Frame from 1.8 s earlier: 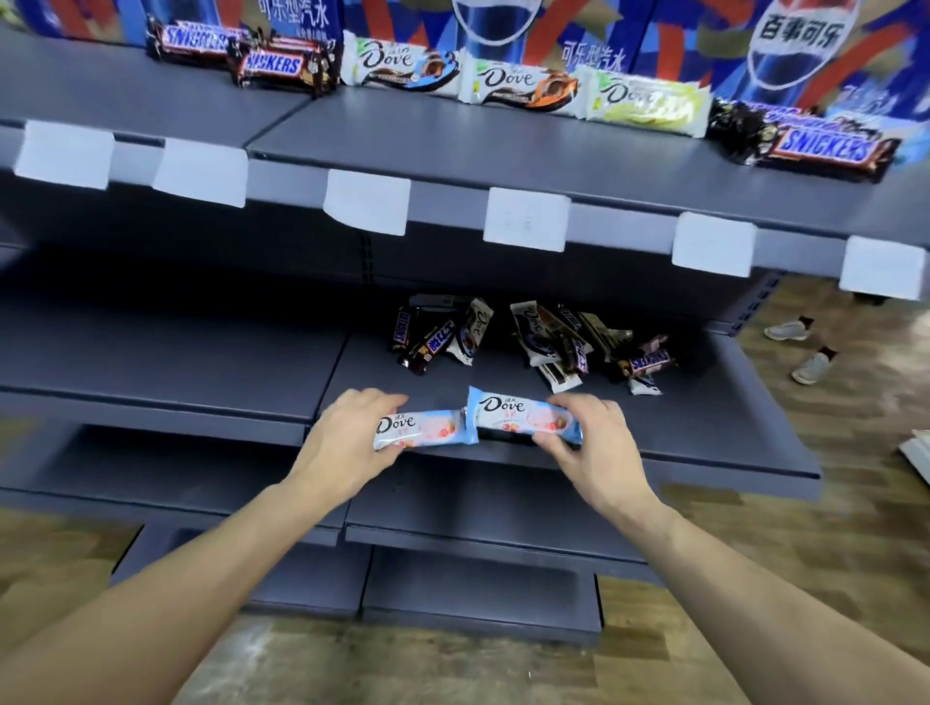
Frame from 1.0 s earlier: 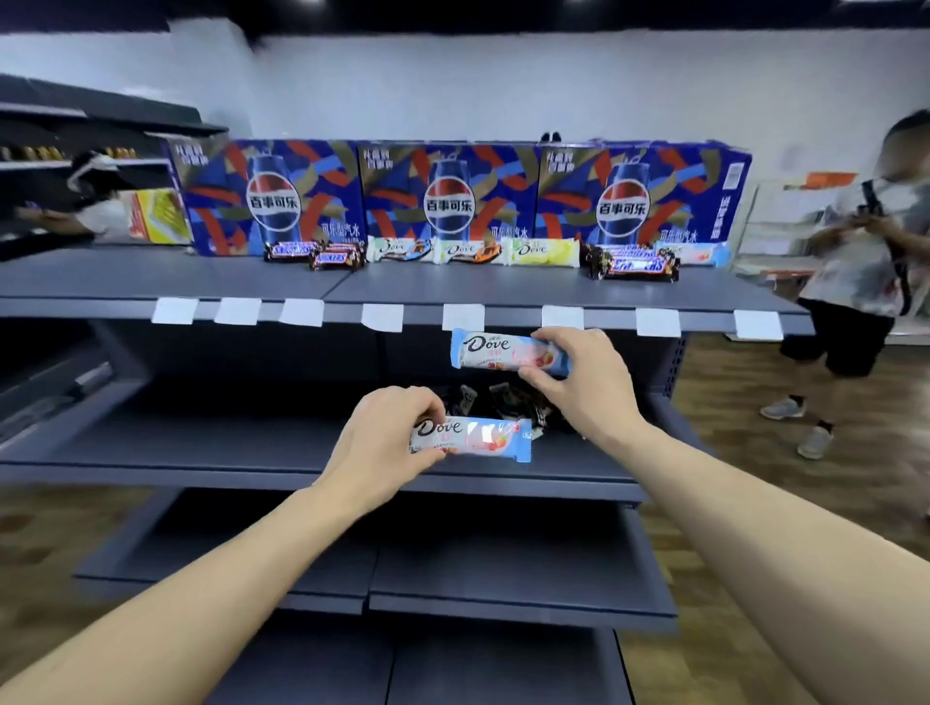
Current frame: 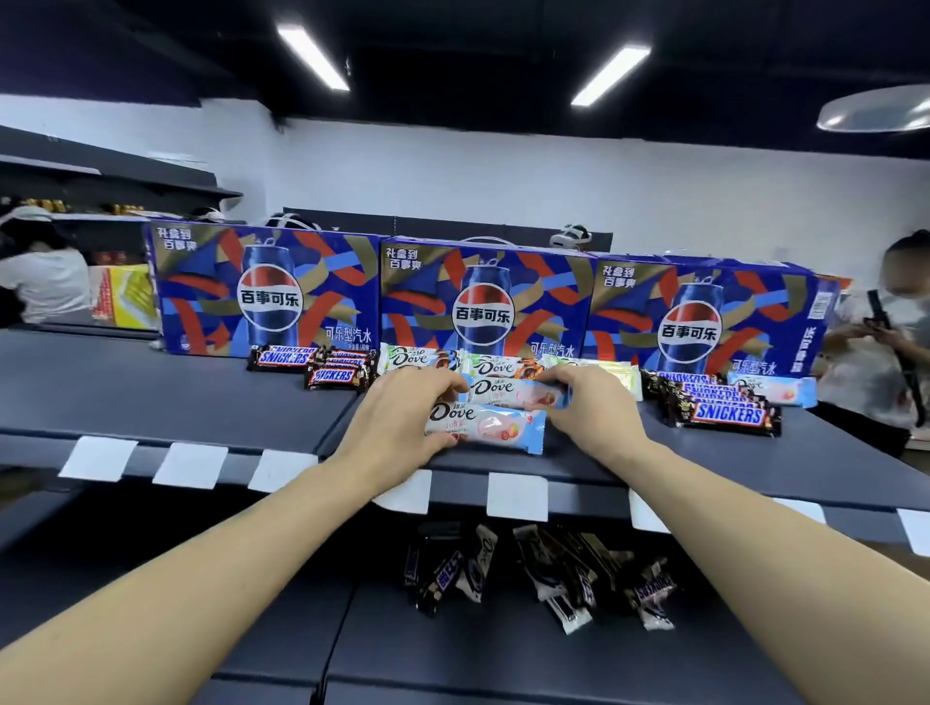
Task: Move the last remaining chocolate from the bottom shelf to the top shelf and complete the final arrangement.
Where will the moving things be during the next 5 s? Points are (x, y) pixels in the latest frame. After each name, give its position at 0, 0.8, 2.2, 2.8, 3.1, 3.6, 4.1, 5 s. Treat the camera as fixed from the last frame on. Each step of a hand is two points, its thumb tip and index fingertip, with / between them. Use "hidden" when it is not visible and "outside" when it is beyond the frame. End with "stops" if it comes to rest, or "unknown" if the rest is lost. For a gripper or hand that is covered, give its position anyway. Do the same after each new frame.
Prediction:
light blue and pink Dove bar: (484, 424) (477, 384) (501, 385) (746, 423) (847, 441) (833, 416) (791, 407) (787, 398)
light blue and pink Dove bar: (511, 392) (542, 358) (529, 355) (761, 381) (836, 387) (800, 389) (789, 384) hidden
left hand: (460, 441)/(464, 386) (461, 391)/(461, 354) (486, 390)/(485, 354) (760, 436)/(755, 397) (869, 453)/(868, 414) (848, 419)/(850, 390) (808, 408)/(801, 381) (798, 406)/(793, 391)
right hand: (542, 403)/(538, 381) (548, 362)/(560, 345) (538, 364)/(549, 343) (779, 393)/(786, 366) (865, 399)/(868, 371) (817, 409)/(814, 378) (805, 408)/(807, 367) (858, 407)/(841, 389)

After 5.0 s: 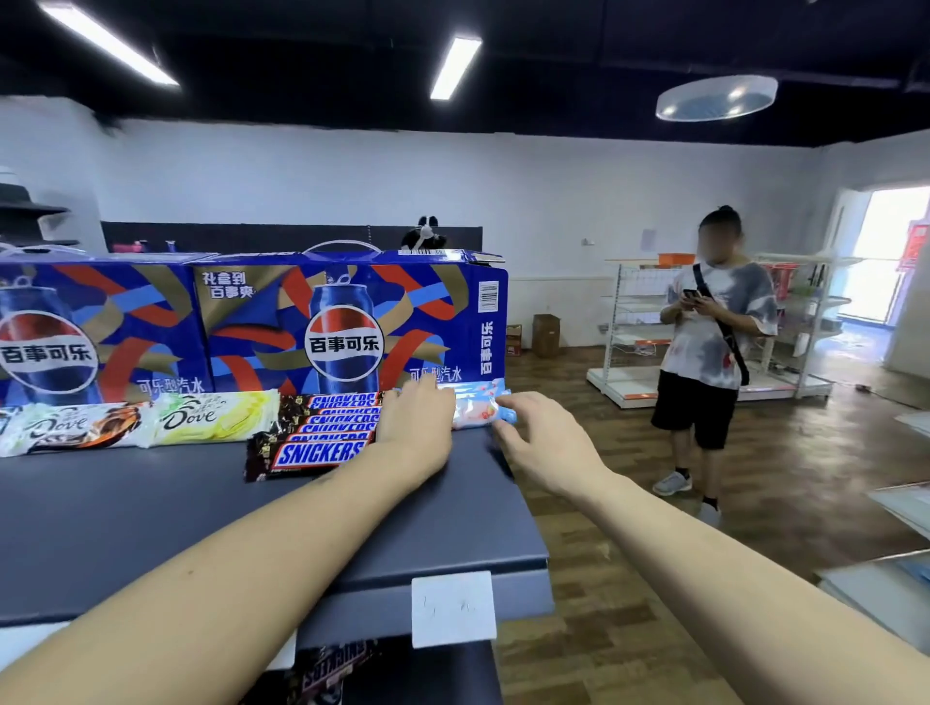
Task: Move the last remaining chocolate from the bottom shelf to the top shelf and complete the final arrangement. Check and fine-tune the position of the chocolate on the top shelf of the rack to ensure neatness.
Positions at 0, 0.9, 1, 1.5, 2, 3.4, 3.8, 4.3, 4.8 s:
left hand: (438, 424)/(444, 403) outside outside outside outside outside outside outside outside
right hand: (498, 417)/(497, 393) outside/(332, 689) outside outside outside outside outside outside outside

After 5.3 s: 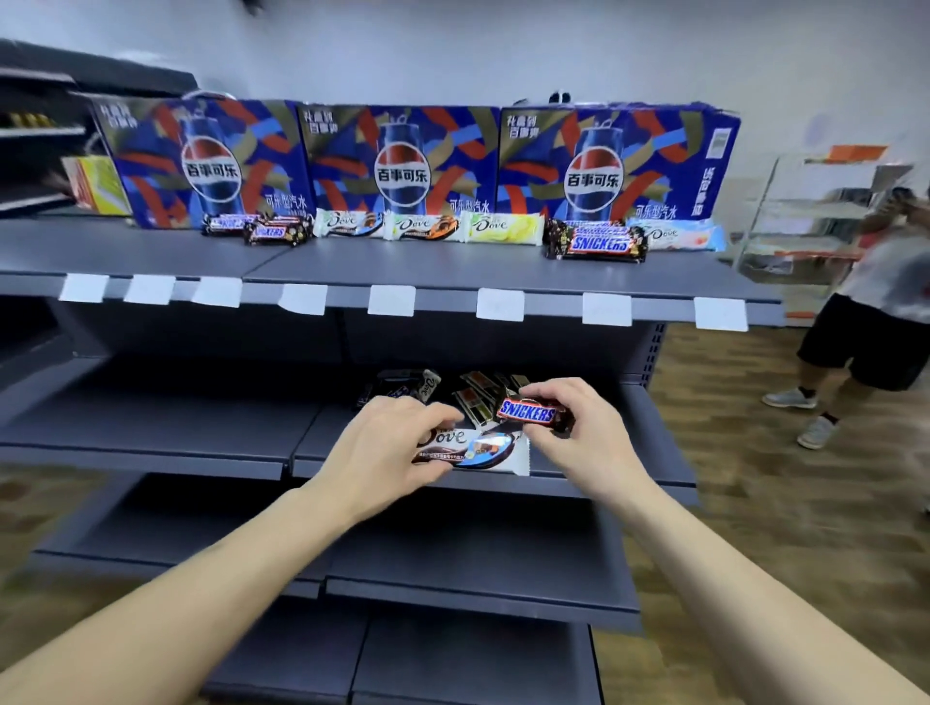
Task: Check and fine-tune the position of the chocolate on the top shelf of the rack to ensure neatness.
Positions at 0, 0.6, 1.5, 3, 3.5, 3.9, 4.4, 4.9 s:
white and blue Dove bar: (472, 449) (430, 340) (340, 242) (348, 229) stops
small Snickers bar: (532, 413) (481, 275) (397, 223) (269, 244) (260, 237) stops
left hand: (450, 467)/(458, 416) (407, 358)/(413, 304) (322, 247)/(329, 219) (226, 218)/(242, 205) (223, 239)/(245, 238) (216, 294)/(260, 272) (288, 475)/(301, 431) (352, 459)/(359, 426)
right hand: (532, 429)/(520, 393) (476, 291)/(470, 254) (392, 233)/(388, 209) (261, 251)/(262, 233) (250, 243)/(260, 223) (249, 292)/(258, 254) (332, 450)/(351, 404) (376, 444)/(395, 419)

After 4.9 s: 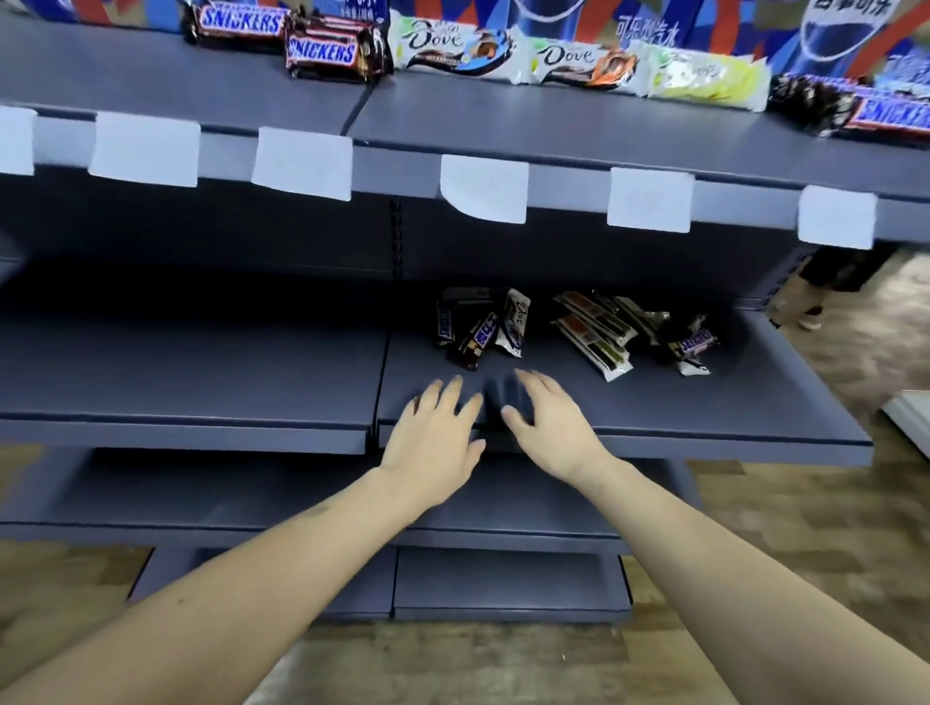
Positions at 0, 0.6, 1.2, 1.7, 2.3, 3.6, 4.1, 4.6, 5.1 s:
large Snickers bar: (477, 339) (472, 340) (471, 346) (479, 362) (507, 398) (469, 373) (485, 396) (540, 460) (734, 431)
white and blue Dove bar: (513, 321) (509, 347) (530, 379) (536, 378) (539, 376) (538, 375) (540, 378) (570, 408) (764, 317)
left hand: (484, 433)/(479, 382) (487, 383)/(472, 349) (461, 371)/(463, 356) (495, 399)/(482, 401) (492, 395)/(498, 370) (464, 364)/(470, 338) (473, 417)/(475, 385) (526, 467)/(534, 433) (721, 465)/(740, 399)
right hand: (506, 407)/(518, 368) (504, 363)/(521, 363) (536, 396)/(550, 371) (542, 397)/(550, 372) (548, 395)/(557, 372) (546, 395)/(555, 373) (548, 401)/(557, 375) (586, 429)/(580, 390) (784, 357)/(792, 282)

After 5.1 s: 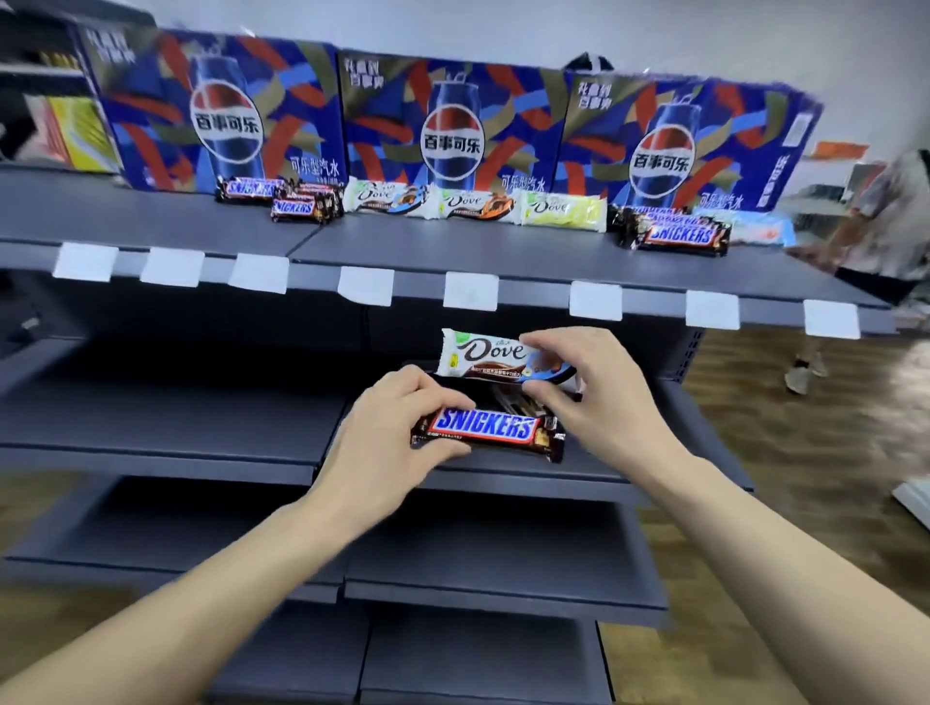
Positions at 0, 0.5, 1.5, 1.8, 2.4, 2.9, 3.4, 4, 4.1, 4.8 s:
large Snickers bar: (487, 427) (491, 296) (374, 226) (374, 223) (444, 224) (595, 245) (668, 253) (673, 248) (676, 246) (680, 242)
white and blue Dove bar: (504, 359) (549, 243) (401, 206) (387, 201) stops
left hand: (469, 445)/(474, 403) (469, 296)/(479, 258) (346, 223)/(352, 196) (346, 220)/(350, 197) (428, 221)/(427, 198) (596, 242)/(594, 215) (675, 252)/(675, 228) (674, 252)/(674, 220) (678, 251)/(675, 216) (616, 346)/(625, 329)
right hand: (527, 385)/(525, 340) (571, 265)/(570, 223) (416, 222)/(411, 191) (404, 216)/(396, 194) (466, 200)/(461, 179) (637, 201)/(628, 195) (757, 226)/(744, 222) (766, 252)/(753, 249) (765, 255)/(751, 251) (681, 323)/(666, 290)

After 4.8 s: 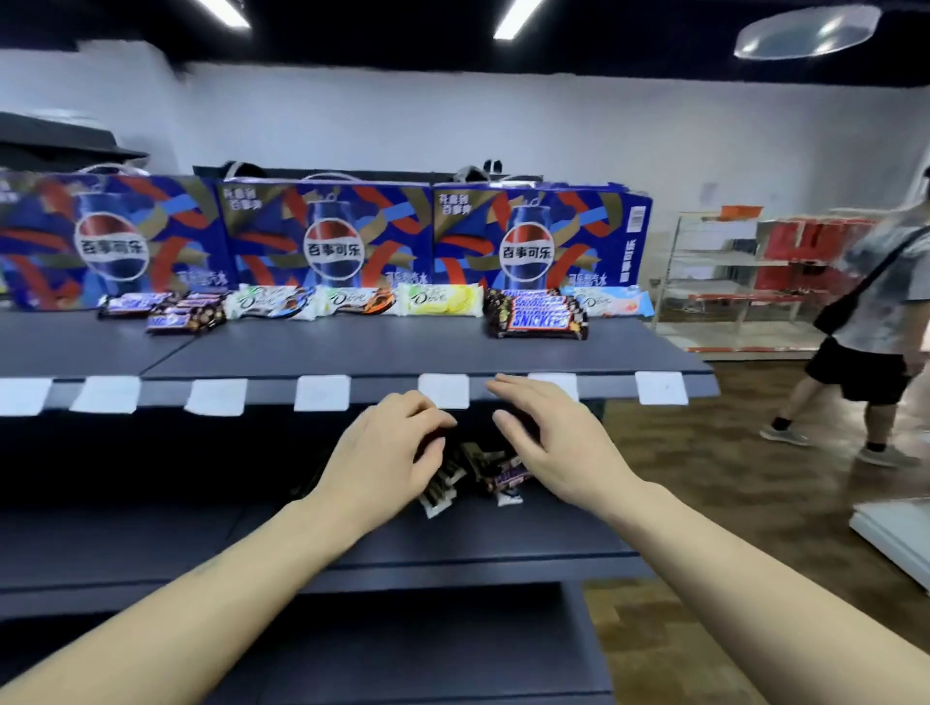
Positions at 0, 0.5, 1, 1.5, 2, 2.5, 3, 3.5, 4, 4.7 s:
white and orange Dove bar: (436, 497) (436, 497) (436, 497) (417, 505) (421, 507) (405, 524) (414, 549) (420, 561) (443, 646) (428, 522)
white and blue Dove bar: (509, 494) (509, 494) (509, 494) (490, 528) (480, 520) (474, 521) (468, 532) (481, 558) (488, 593) (444, 433)
left hand: (440, 444)/(452, 426) (393, 571)/(405, 537) (424, 549)/(426, 518) (447, 535)/(441, 514) (414, 540)/(423, 517) (403, 537)/(402, 506) (404, 548)/(403, 543) (409, 572)/(412, 543) (421, 677)/(425, 622) (399, 564)/(398, 498)
right hand: (499, 417)/(489, 385) (456, 552)/(457, 514) (481, 532)/(497, 502) (475, 531)/(490, 529) (466, 549)/(486, 500) (480, 541)/(486, 510) (469, 550)/(482, 532) (482, 578)/(496, 548) (497, 622)/(502, 577) (459, 455)/(460, 406)

